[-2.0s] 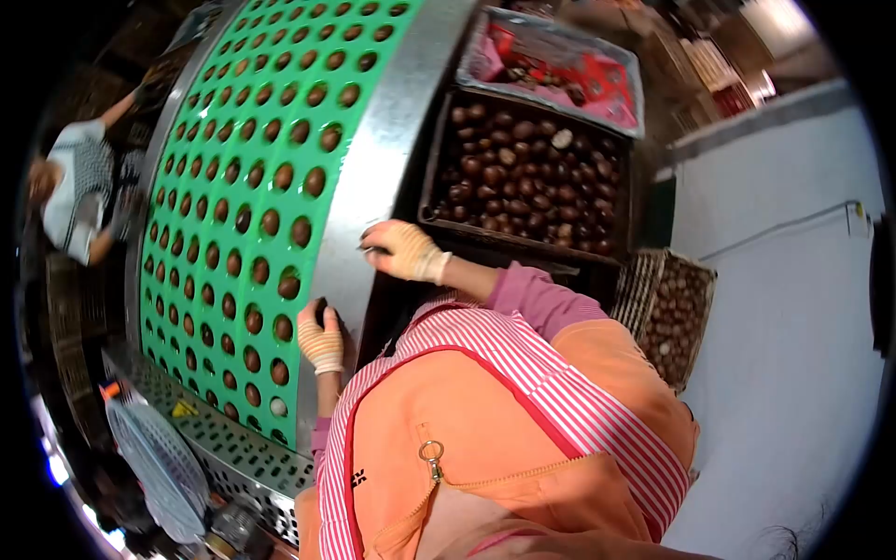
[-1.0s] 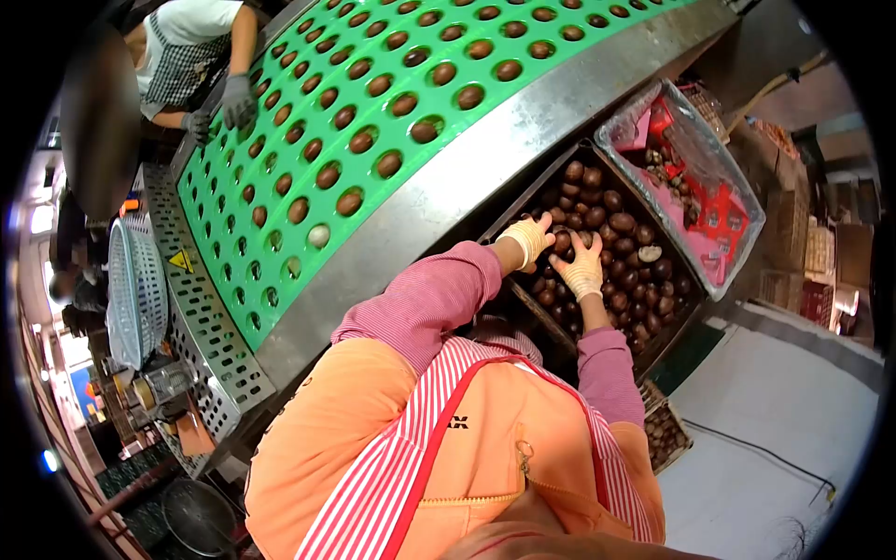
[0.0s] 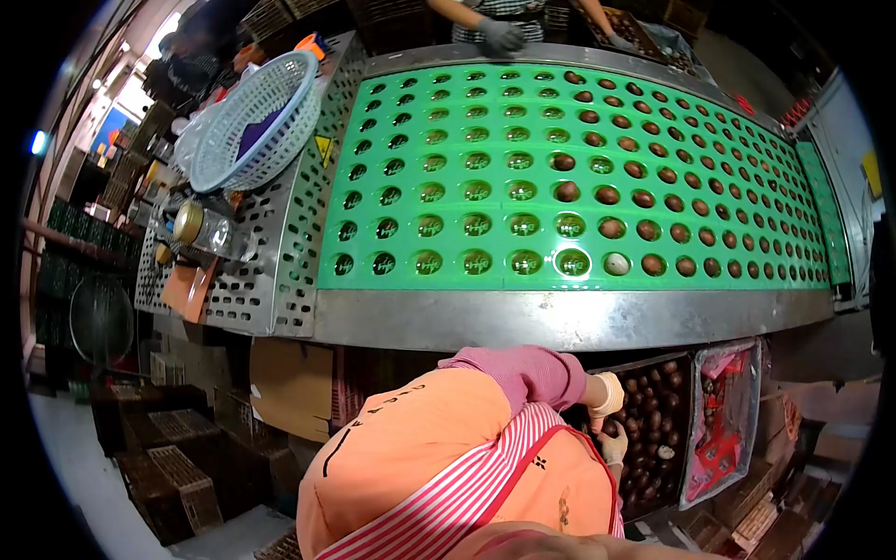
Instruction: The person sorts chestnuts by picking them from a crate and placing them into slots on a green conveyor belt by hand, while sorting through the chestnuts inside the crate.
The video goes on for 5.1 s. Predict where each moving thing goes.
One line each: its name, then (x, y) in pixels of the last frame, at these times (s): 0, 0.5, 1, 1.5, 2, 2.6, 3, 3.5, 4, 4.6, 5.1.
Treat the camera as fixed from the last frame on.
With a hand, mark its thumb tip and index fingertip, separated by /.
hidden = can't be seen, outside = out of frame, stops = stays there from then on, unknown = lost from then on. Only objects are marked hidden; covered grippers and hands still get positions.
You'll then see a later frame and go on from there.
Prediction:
handful of brown chestnuts: (616, 391) (552, 279) (517, 189) (526, 190) (534, 217) (544, 255) hidden hidden hidden hidden hidden
handful of brown chestnuts: (609, 430) (665, 351) (602, 190) (560, 145) (594, 238) (590, 228) hidden hidden hidden hidden hidden
left hand: (591, 431)/(595, 409) (568, 273)/(570, 267) (527, 189)/(524, 185) (526, 201)/(535, 191) (533, 234)/(535, 228) (542, 279)/(550, 252) (542, 288)/(547, 268) (572, 328)/(577, 309) (595, 411)/(625, 391) (585, 421)/(619, 394) (608, 428)/(618, 388)
right hand: (597, 436)/(610, 421) (657, 345)/(675, 328) (586, 199)/(602, 181) (560, 156)/(554, 150) (591, 240)/(593, 228) (592, 236)/(593, 218) (655, 322)/(680, 315) (595, 414)/(620, 403) (582, 431)/(621, 411) (621, 408)/(615, 406) (583, 408)/(599, 391)

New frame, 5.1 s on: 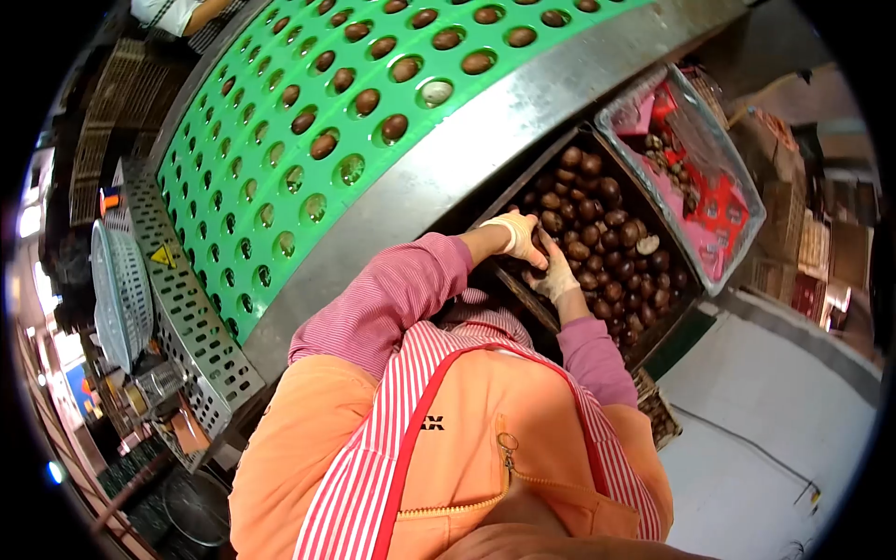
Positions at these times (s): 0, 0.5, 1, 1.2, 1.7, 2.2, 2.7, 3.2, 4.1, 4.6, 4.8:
double handful of brown chestnuts: (536, 249) (566, 221) (258, 231) (254, 219) (236, 168) (242, 227) (298, 213) hidden hidden hidden hidden
left hand: (543, 271)/(533, 218) (557, 260)/(565, 201) (275, 245)/(254, 207) (258, 231)/(251, 218) (218, 172)/(216, 163) (251, 227)/(242, 198) (309, 222)/(298, 207) (284, 259)/(286, 243) (263, 182)/(248, 165) (558, 203)/(585, 201) (565, 181)/(590, 179)
right hand: (514, 262)/(522, 233) (587, 207)/(557, 196) (249, 226)/(255, 206) (254, 206)/(260, 188) (247, 145)/(248, 130) (317, 209)/(296, 188) (343, 182)/(348, 153) (507, 245)/(522, 227) (559, 248)/(586, 222) (544, 242)/(567, 216) (550, 246)/(569, 217)

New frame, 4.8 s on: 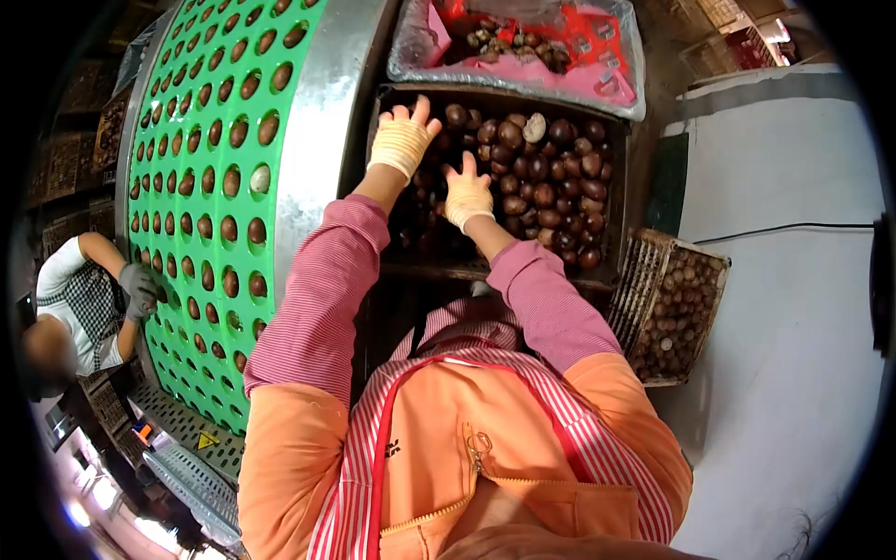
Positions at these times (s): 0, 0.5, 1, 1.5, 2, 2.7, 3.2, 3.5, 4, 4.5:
handful of brown chestnuts: (417, 120) (412, 138) (401, 134) (407, 205) (252, 432) (243, 403) (223, 434) (218, 400) (226, 383) hidden
handful of brown chestnuts: (462, 174) (464, 183) (472, 199) (516, 210) (230, 328) (206, 396) (205, 380) hidden hidden hidden
left hand: (409, 147)/(428, 125) (416, 166)/(410, 145) (400, 157)/(397, 142) (411, 207)/(423, 183) (246, 433)/(242, 417) (238, 399)/(237, 398) (214, 432)/(217, 426) (216, 396)/(210, 393) (231, 382)/(225, 376) (235, 364)/(220, 361)
right hand: (448, 208)/(445, 169) (454, 200)/(451, 178) (469, 228)/(457, 197) (511, 187)/(502, 180) (244, 346)/(222, 327) (220, 395)/(217, 402) (212, 389)/(200, 377) (196, 376)/(189, 362) (252, 349)/(242, 335) (494, 246)/(507, 226)

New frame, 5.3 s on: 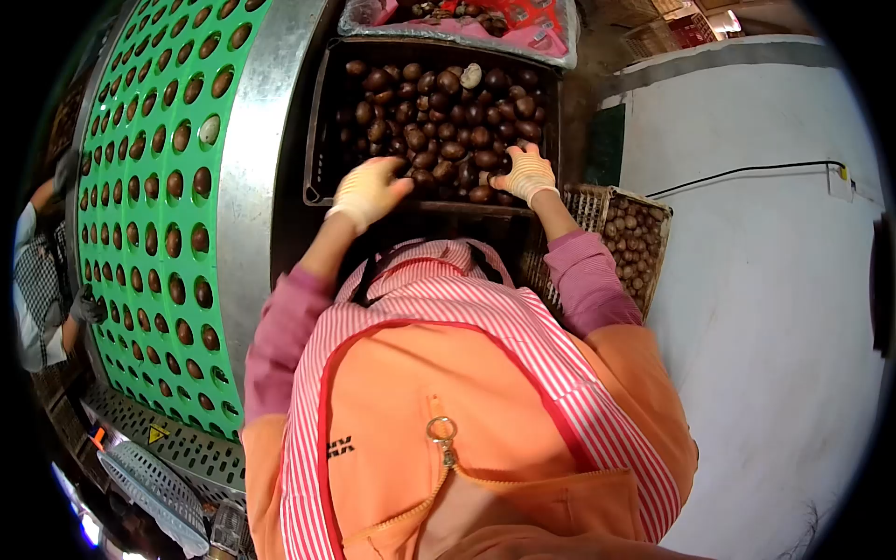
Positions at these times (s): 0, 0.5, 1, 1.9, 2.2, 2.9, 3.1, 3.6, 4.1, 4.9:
handful of brown chestnuts: hidden (425, 160) (434, 168) (425, 143) (192, 344) (192, 421) (178, 393) (145, 370) hidden hidden
handful of brown chestnuts: (514, 161) (501, 173) (494, 177) (508, 161) (418, 139) (349, 150) (349, 150) (340, 157) (354, 150) (526, 173)
left hand: (407, 185)/(398, 160) (441, 180)/(442, 164) (455, 197)/(440, 181) (441, 164)/(434, 139) (203, 338)/(190, 329) (185, 411)/(186, 413) (171, 388)/(172, 387) (143, 365)/(139, 367) (287, 246)/(287, 233) (449, 114)/(459, 68)
right hand: (496, 184)/(511, 150) (495, 193)/(489, 165) (491, 199)/(484, 179) (508, 129)/(487, 135) (399, 133)/(410, 116) (321, 161)/(345, 133) (323, 163)/(349, 132) (320, 171)/(335, 141) (333, 164)/(357, 133) (500, 180)/(522, 160)

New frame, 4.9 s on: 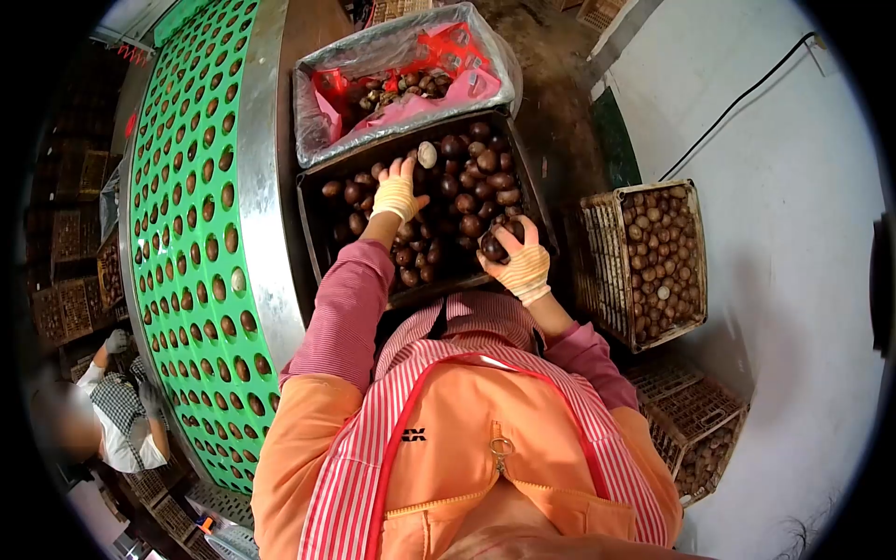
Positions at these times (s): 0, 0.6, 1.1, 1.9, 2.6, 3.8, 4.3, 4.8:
pale whitish mottled chestnut: (427, 154) (427, 154) (427, 154) (427, 154) (427, 154) (427, 154) (393, 165) (341, 198)
handful of brown chestnuts: (503, 239) (502, 242) (501, 244) (411, 271) (217, 350) hidden hidden hidden
handful of brown chestnuts: hidden hidden (432, 217) (363, 277) (240, 402) (228, 378) hidden hidden
left hand: (423, 203)/(412, 156) (434, 238)/(426, 201) (459, 236)/(447, 206) (374, 279)/(371, 258) (239, 400)/(236, 401) (231, 382)/(225, 382) (279, 390)/(268, 387) (308, 374)/(298, 367)
right hand: (482, 256)/(494, 228) (483, 259)/(492, 230) (482, 260)/(491, 233) (394, 248)/(384, 245) (228, 348)/(216, 353) (303, 269)/(296, 262) (382, 173)/(392, 157) (347, 195)/(332, 189)

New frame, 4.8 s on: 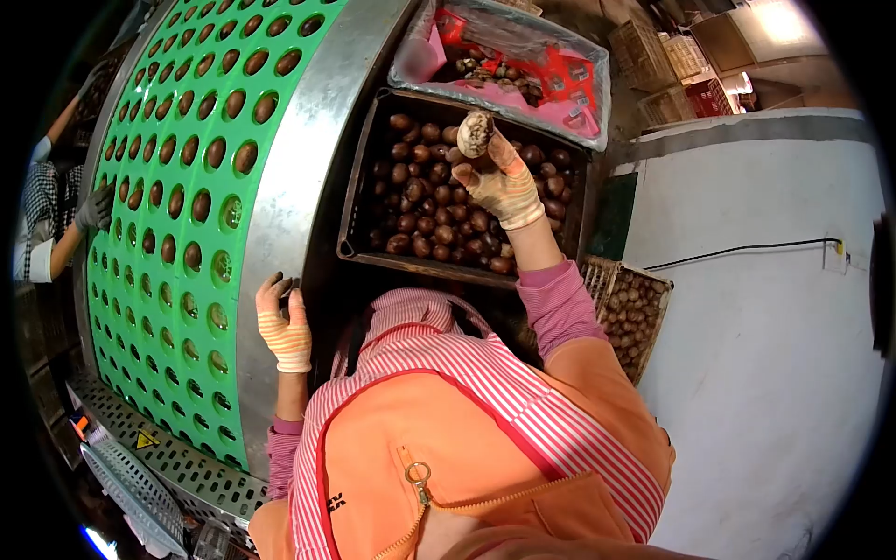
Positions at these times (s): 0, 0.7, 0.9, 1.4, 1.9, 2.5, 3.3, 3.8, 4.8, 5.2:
pale whitish mottled chestnut: (475, 134) (455, 148) (456, 146) (452, 196) (171, 340) stops
double handful of brown chestnuts: hidden hidden hidden hidden (479, 200) (472, 197) (454, 202) (223, 296) (140, 317) (152, 368)
left hand: (294, 292)/(286, 279) (316, 304)/(314, 294) (319, 301)/(316, 290) (377, 236)/(374, 218) (424, 220)/(435, 175) (450, 234)/(447, 177) (448, 222)/(440, 171) (240, 304)/(194, 278) (144, 330)/(131, 323) (141, 371)/(141, 359)
right hand: (500, 137)/(473, 120) (471, 136)/(449, 132) (462, 135)/(449, 131) (458, 206)/(464, 187) (529, 199)/(537, 173) (487, 197)/(498, 184) (460, 178)/(441, 187) (194, 292)/(206, 262) (141, 304)/(128, 285) (214, 366)/(205, 352)

